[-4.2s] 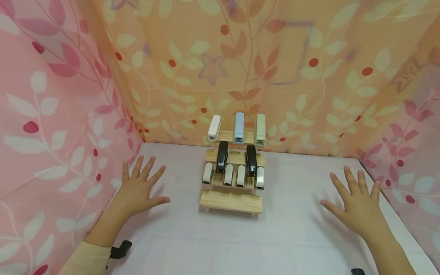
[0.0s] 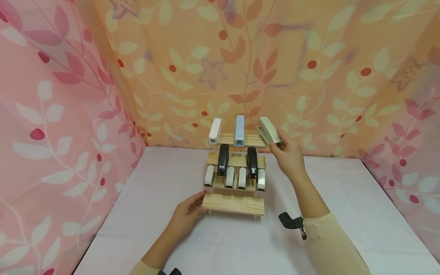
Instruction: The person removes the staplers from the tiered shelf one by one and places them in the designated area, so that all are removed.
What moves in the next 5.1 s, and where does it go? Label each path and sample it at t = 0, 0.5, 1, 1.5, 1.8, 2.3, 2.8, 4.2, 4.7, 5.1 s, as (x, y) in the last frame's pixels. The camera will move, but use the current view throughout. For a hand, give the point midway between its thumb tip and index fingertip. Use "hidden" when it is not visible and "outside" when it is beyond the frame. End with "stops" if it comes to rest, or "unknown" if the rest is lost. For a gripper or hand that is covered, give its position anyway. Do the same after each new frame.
pale green stapler: (269, 131) (285, 141) (291, 154) (288, 162) (287, 168) (286, 174) (284, 176) (285, 183) stops
right hand: (274, 134) (290, 145) (297, 160) (293, 168) (291, 173) (290, 177) (288, 181) (290, 176) (289, 167) (279, 157)

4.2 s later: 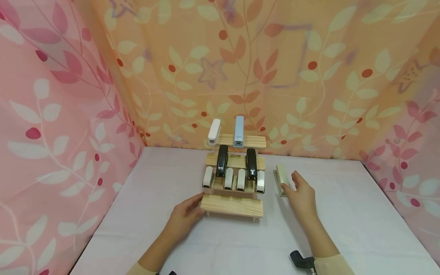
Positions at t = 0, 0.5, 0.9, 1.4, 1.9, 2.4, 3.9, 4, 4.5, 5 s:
light blue stapler: (239, 131) (239, 131) (239, 131) (239, 131) (239, 131) (239, 130) (239, 129) (239, 129) (246, 126) (265, 132)
right hand: (289, 178) (289, 169) (278, 159) (257, 141) (244, 130) (233, 134) (239, 132) (241, 131) (249, 128) (271, 139)

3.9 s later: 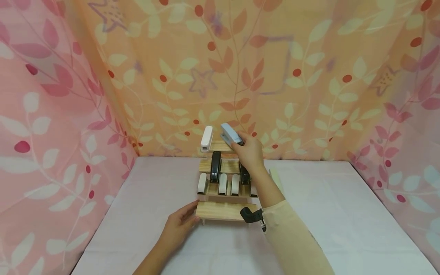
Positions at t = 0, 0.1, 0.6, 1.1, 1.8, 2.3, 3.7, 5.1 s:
light blue stapler: (231, 134) (232, 134) (237, 131) (255, 136) (284, 153) (295, 156) (294, 174) (291, 181)
right hand: (232, 137) (233, 136) (241, 133) (262, 142) (291, 160) (302, 163) (300, 178) (295, 187)

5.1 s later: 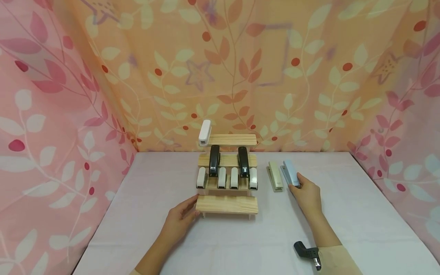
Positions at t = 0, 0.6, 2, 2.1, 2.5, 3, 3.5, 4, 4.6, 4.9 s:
right hand: (295, 179) (298, 177) (237, 123) (230, 120) (211, 118) (202, 127) (198, 134) (199, 136) (201, 135) (205, 130)

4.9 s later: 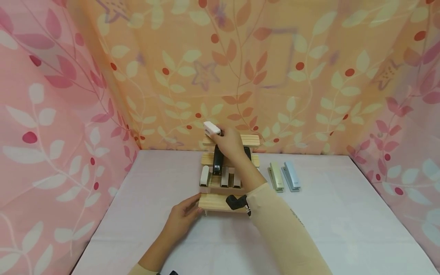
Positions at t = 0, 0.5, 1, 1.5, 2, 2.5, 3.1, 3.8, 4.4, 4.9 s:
white stapler: (212, 128) (225, 123) (252, 129) (284, 142) (306, 147) (310, 151) (311, 161) (306, 172) (305, 175) (305, 176)
right hand: (211, 130) (227, 125) (257, 133) (290, 147) (311, 154) (314, 157) (316, 166) (311, 175) (308, 180) (308, 181)

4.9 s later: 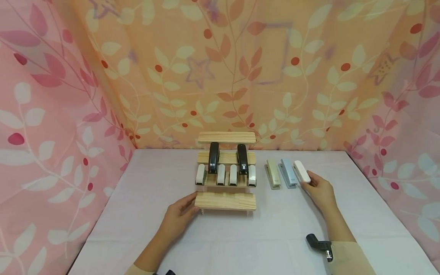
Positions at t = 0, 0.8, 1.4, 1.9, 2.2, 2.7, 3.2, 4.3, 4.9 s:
black stapler: (242, 159) (242, 159) (242, 159) (242, 159) (242, 159) (242, 159) (242, 158) (241, 158) (251, 151)
right hand: (305, 178) (305, 177) (304, 158) (270, 151) (252, 155) (245, 161) (242, 163) (246, 163) (257, 156)

